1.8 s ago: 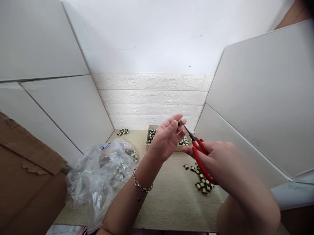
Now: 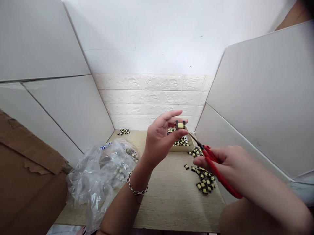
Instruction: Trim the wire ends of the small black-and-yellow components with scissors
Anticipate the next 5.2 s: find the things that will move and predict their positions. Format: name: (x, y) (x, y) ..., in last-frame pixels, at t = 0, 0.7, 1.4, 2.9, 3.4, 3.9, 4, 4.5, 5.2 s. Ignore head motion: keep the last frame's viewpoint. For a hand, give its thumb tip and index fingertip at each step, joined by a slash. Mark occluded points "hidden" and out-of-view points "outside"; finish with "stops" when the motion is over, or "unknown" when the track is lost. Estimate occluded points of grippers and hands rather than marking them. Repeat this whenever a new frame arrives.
red-handled scissors: (210, 156) (214, 153) (212, 152) (208, 151) (208, 151) (209, 151) (208, 151) (208, 151) (206, 149)
left hand: (188, 131)/(182, 113) (184, 132)/(185, 113) (184, 134)/(189, 114) (182, 135)/(190, 116) (182, 134)/(189, 116) stops
right hand: (192, 160)/(215, 173) (204, 163)/(213, 174) (203, 156)/(209, 172) (195, 158)/(212, 171) (195, 160)/(209, 169) (196, 158)/(214, 170) (195, 158)/(213, 170) (194, 159)/(211, 169) (194, 158)/(210, 169)

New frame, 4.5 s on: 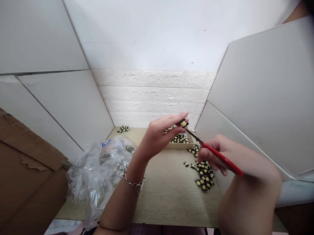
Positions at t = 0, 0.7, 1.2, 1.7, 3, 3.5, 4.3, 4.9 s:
red-handled scissors: (210, 148) (208, 147) (203, 144) stops
left hand: (184, 131)/(192, 112) (183, 130)/(190, 112) (182, 127)/(185, 110) (183, 127)/(186, 111) (183, 126)/(185, 114) (182, 126)/(180, 114) (183, 126)/(183, 113) (182, 126)/(185, 113)
right hand: (195, 156)/(212, 166) (195, 156)/(211, 166) (192, 151)/(198, 159) (193, 153)/(201, 161) (192, 150)/(200, 162) (194, 150)/(199, 162) (197, 147)/(211, 164) (196, 146)/(214, 162)

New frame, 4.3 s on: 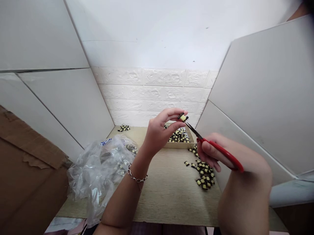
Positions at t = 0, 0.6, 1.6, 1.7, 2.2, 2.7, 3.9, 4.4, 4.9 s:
red-handled scissors: (207, 143) (207, 143) (207, 143) (207, 143) (207, 142) (207, 142) (204, 135) (204, 136) (206, 140)
small black-and-yellow component: (183, 117) (184, 117) (184, 118) (184, 118) (184, 118) (182, 118) (173, 112) (178, 116) (174, 114)
left hand: (185, 124)/(184, 112) (184, 124)/(187, 112) (185, 125)/(188, 112) (185, 125)/(188, 112) (185, 124)/(186, 113) (182, 124)/(185, 115) (177, 117)/(176, 105) (183, 121)/(182, 112) (179, 119)/(174, 105)
right hand: (199, 146)/(213, 163) (197, 145)/(216, 161) (199, 145)/(217, 162) (198, 144)/(218, 162) (198, 146)/(214, 163) (195, 151)/(209, 163) (191, 139)/(202, 150) (191, 140)/(202, 152) (192, 147)/(207, 155)

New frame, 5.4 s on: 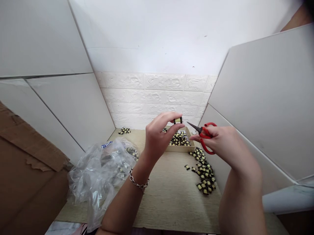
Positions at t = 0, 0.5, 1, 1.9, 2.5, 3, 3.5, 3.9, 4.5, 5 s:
red-handled scissors: (203, 132) (203, 133) (203, 134) (204, 136) (204, 136) (203, 136) (204, 136) (203, 136) (203, 137) (194, 141)
small black-and-yellow component: (178, 121) (182, 124) (183, 125) (183, 126) (183, 126) (182, 126) (180, 124) (179, 123) (176, 121) (174, 121)
left hand: (183, 126)/(183, 116) (184, 129)/(187, 120) (183, 129)/(188, 123) stops
right hand: (192, 137)/(201, 143) (195, 137)/(202, 143) (194, 140)/(203, 146) (197, 142)/(199, 147) (195, 140)/(202, 147) (193, 142)/(208, 150) (196, 141)/(207, 150) (194, 142)/(210, 151) (189, 139)/(210, 150) (182, 145)/(204, 154)

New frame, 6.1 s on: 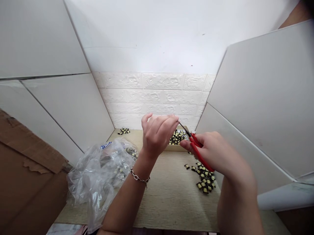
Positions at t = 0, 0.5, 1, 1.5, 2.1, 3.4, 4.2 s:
red-handled scissors: (193, 141) (194, 141) (193, 140) (197, 139) (204, 132) (206, 129) (209, 126)
left hand: (176, 123)/(177, 119) (177, 123)/(176, 120) (177, 122)/(176, 119) (177, 120)/(173, 113) (183, 124)/(180, 116) (185, 127)/(183, 120) (187, 129)/(183, 120)
right hand: (181, 145)/(202, 153) (182, 146)/(203, 154) (180, 143)/(200, 156) (185, 140)/(203, 156) (195, 133)/(213, 145) (201, 128)/(206, 138) (204, 118)/(205, 124)

